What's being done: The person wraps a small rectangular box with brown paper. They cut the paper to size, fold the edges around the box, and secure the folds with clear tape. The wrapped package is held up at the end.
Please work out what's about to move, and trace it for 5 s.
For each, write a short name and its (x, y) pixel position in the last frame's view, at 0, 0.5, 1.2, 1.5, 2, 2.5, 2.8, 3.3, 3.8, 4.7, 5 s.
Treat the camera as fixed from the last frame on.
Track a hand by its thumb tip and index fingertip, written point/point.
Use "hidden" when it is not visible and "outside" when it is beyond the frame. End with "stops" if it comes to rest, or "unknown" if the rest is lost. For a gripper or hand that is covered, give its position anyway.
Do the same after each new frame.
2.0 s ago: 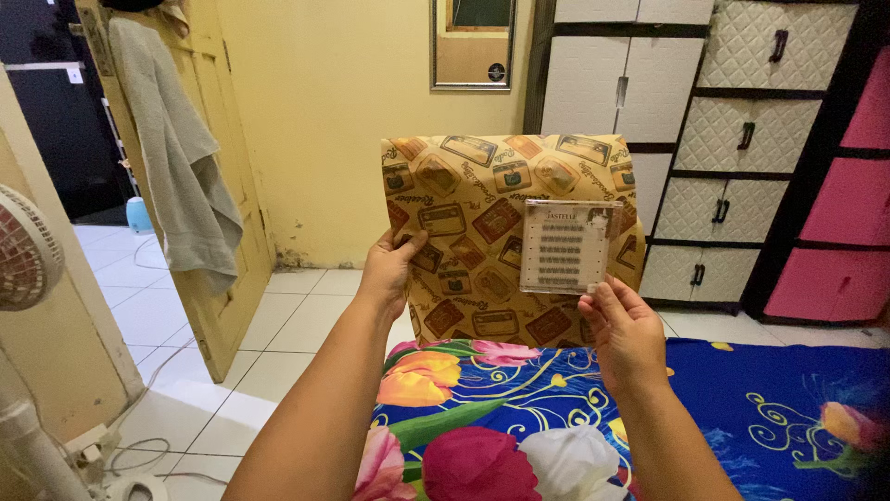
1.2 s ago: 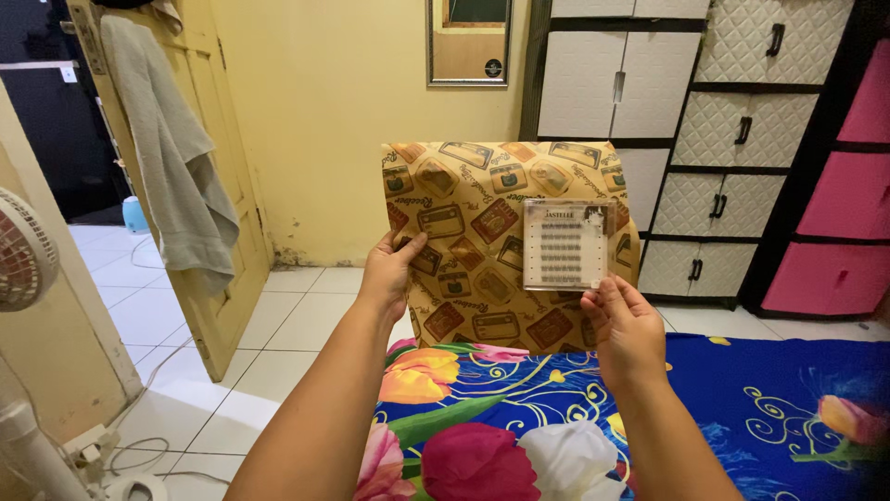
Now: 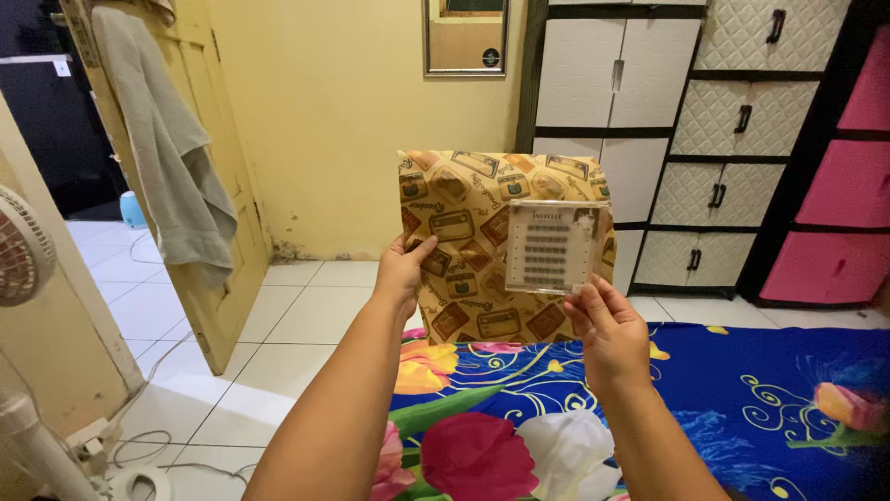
brown patterned wrapping paper: (498, 246) (534, 241) (494, 290) (486, 354) (474, 411) (472, 409) (472, 415) (464, 423) stops
clear false eyelash box: (552, 248) (554, 221) (562, 257) (532, 305) (528, 341) (536, 358) (555, 381) (553, 384) (534, 382) stops
roll of clear tape: hidden hidden hidden hidden hidden hidden hidden hidden (485, 358) (458, 339) (467, 363)
orange-handled scissors: hidden hidden hidden hidden (626, 473) (626, 473) (626, 473) (626, 473) (626, 473) (572, 435) (519, 400)
left hand: (433, 239)/(432, 226) (446, 229)/(445, 217) (422, 274)/(422, 267) (423, 331)/(423, 323) (409, 387)/(410, 382) (495, 470)/(496, 402) (511, 500)/(513, 440) outside (460, 369)/(460, 374) (438, 360)/(440, 361) (447, 377)/(449, 380)
right hand: (590, 290)/(584, 277) (610, 275)/(599, 259) (607, 302)/(598, 292) (576, 354)/(566, 347) (567, 390)/(560, 384) (576, 408)/(570, 403) (599, 426)/(595, 424) (599, 432)/(598, 430) (628, 429)/(629, 420) (598, 427)/(602, 435) (544, 399)/(540, 398)

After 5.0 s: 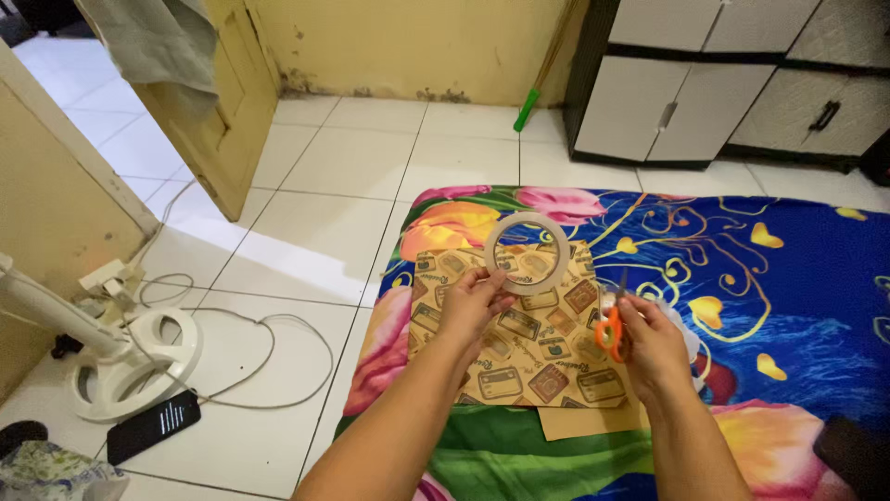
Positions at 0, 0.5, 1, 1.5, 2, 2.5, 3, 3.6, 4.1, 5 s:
brown patterned wrapping paper: (517, 334) (517, 334) (517, 334) (517, 334) (509, 310) (535, 276) (525, 259) (460, 324) (462, 314) (476, 309)
clear false eyelash box: (626, 309) (626, 309) (626, 309) (626, 309) (626, 309) (626, 309) (626, 309) (626, 309) (688, 277) (635, 303)
roll of clear tape: (527, 253) (536, 264) (523, 290) (557, 300) (625, 332) (620, 373) (742, 337) (755, 356) (778, 375) (778, 375)
orange-handled scissors: (613, 320) (592, 308) (601, 325) (621, 329) (640, 333) (660, 336) stops
left hand: (500, 270)/(501, 272) (510, 283)/(512, 286) (503, 299)/(503, 305) (523, 310)/(530, 315) (501, 371)/(528, 328) (468, 224)/(487, 201) (387, 172)/(379, 163) (314, 290)/(309, 289) (341, 266)/(314, 235) (475, 399)/(518, 392)
right hand: (624, 301)/(616, 297) (597, 318)/(599, 305) (613, 331)/(613, 319) (612, 303)/(600, 301) (627, 338)/(620, 330) (605, 364)/(631, 353) (727, 313)/(748, 312) (747, 326)/(781, 308) (680, 307)/(730, 303) (628, 297)/(619, 282)

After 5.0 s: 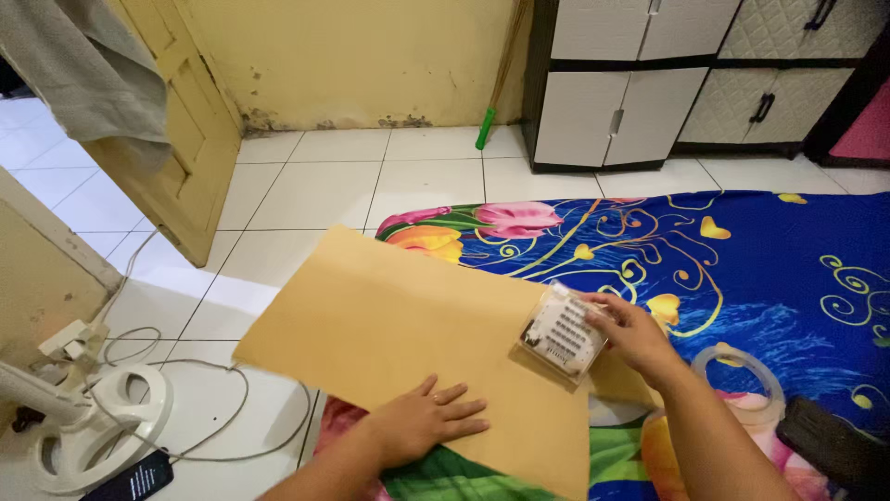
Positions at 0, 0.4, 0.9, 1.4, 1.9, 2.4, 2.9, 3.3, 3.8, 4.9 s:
brown patterned wrapping paper: (438, 341) (454, 329) (461, 333) (459, 336) (458, 337) (457, 328) stops
clear false eyelash box: (566, 333) (516, 374) (515, 369) (521, 374) (566, 404) (535, 419) (535, 423) (534, 421) (531, 425) (510, 387)
left hand: (443, 435)/(486, 423) (385, 388)/(424, 376) (380, 366)/(388, 341) (521, 460)/(499, 366) (474, 450)/(502, 385) (470, 457)/(483, 384) (509, 473)/(503, 397) (507, 471)/(505, 406) (472, 478)/(514, 426) (482, 437)/(486, 397)
right hand: (587, 318)/(579, 303) (541, 360)/(538, 356) (538, 361)/(548, 343) (559, 375)/(556, 352) (607, 420)/(603, 392) (569, 441)/(568, 403) (569, 444)/(571, 407) (565, 441)/(569, 403) outside/(535, 417) (557, 443)/(567, 378)

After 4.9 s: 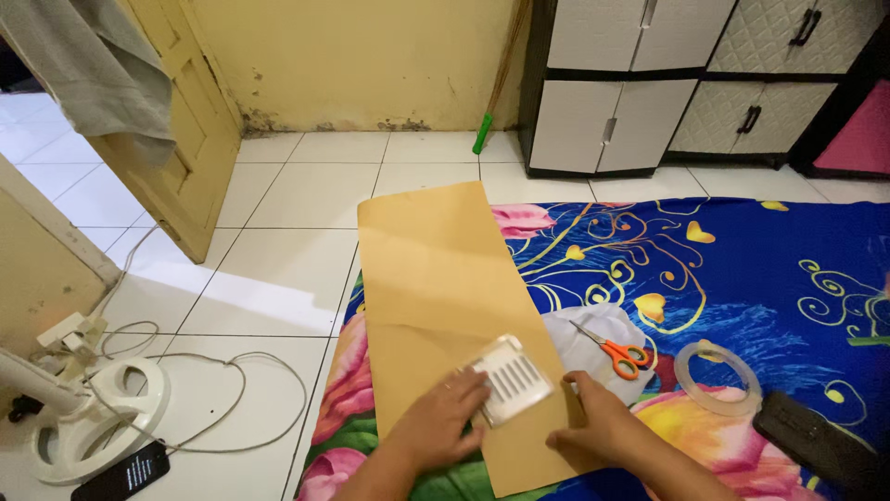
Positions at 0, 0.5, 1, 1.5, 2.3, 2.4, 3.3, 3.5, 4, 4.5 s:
clear false eyelash box: (509, 379) (463, 363) (471, 364) (486, 371) (490, 377) (489, 378) (477, 377) (485, 385) (475, 378) (447, 333)
orange-handled scissors: (613, 349) (613, 349) (613, 349) hidden hidden hidden hidden hidden hidden (652, 323)
left hand: (481, 428)/(485, 389) (440, 404)/(443, 373) (451, 413)/(450, 378) (476, 432)/(470, 387) (471, 429)/(470, 393) (470, 429)/(469, 393) (452, 402)/(449, 367) (458, 401)/(451, 378) (474, 405)/(437, 350) (446, 348)/(415, 347)
right hand: (553, 436)/(563, 373) (609, 396)/(605, 353) (622, 393)/(614, 366) (661, 352)/(653, 341) (658, 357)/(650, 345) (657, 365)/(652, 351) (616, 373)/(608, 348) (582, 382)/(583, 340) (628, 390)/(640, 364) (647, 336)/(634, 325)

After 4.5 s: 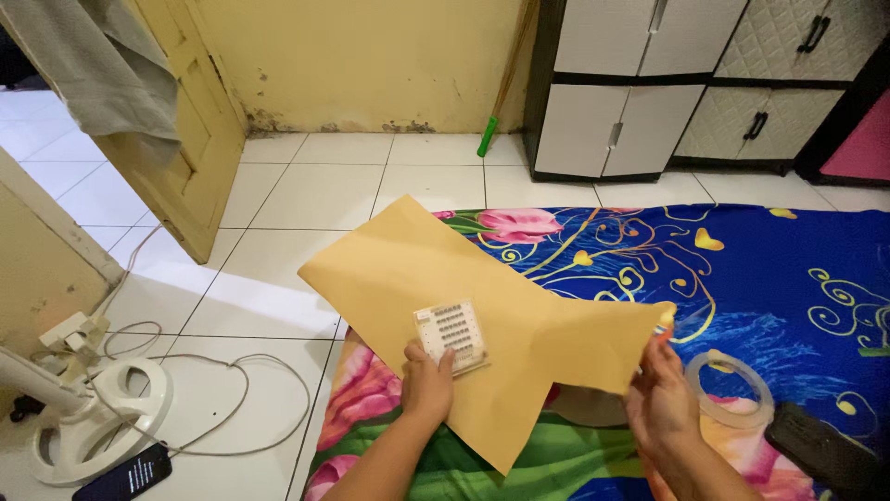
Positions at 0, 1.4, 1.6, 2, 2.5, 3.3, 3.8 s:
brown patterned wrapping paper: (473, 323) (562, 326) (563, 326) (585, 352) stops
clear false eyelash box: (452, 337) (430, 325) (429, 323) (438, 337) (443, 387) (452, 370) (441, 364)
orange-handled scissors: (661, 328) (538, 356) (550, 343) (545, 346) (503, 367) (507, 347) (479, 358)
left hand: (450, 352)/(419, 350) (422, 325)/(408, 333) (428, 321)/(415, 328) (457, 338)/(437, 354) (445, 373)/(439, 387) (447, 385)/(404, 350) (465, 409)/(444, 359)
right hand: (655, 342)/(642, 330) (532, 362)/(536, 359) (536, 348)/(535, 347) (508, 351)/(529, 343) (475, 394)/(506, 364) (458, 417)/(491, 357) (501, 392)/(486, 363)

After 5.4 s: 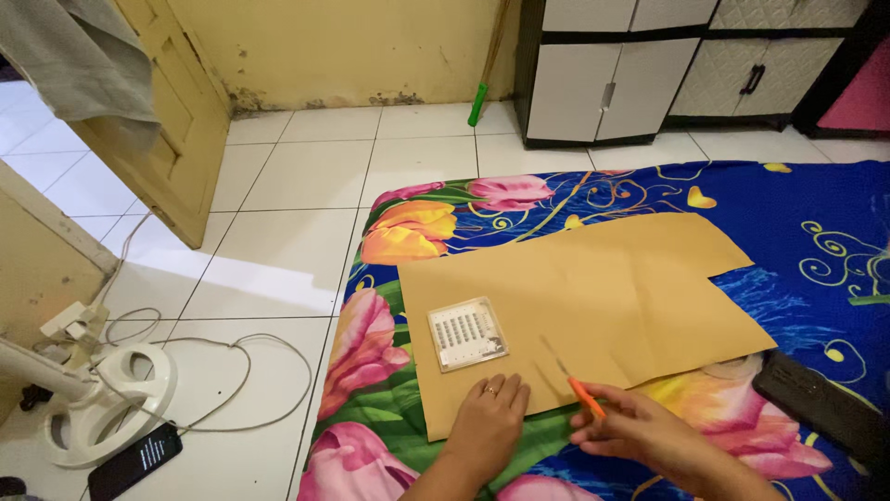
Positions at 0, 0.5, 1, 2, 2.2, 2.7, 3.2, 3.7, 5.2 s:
brown patterned wrapping paper: (577, 313) (577, 313) (571, 294) stops
orange-handled scissors: (577, 387) (564, 417) (567, 394) (530, 395) (527, 393) (526, 388) stops
left hand: (516, 419)/(523, 387) (518, 413)/(516, 384) (484, 368)/(489, 341) (508, 362)/(503, 378) (511, 362)/(509, 374) (511, 357)/(506, 371) stops
right hand: (593, 421)/(578, 394) (594, 421)/(584, 419) (565, 407)/(562, 408) (532, 390)/(523, 421) (526, 393)/(510, 417) (523, 390)/(510, 409) (530, 383)/(525, 410) stops

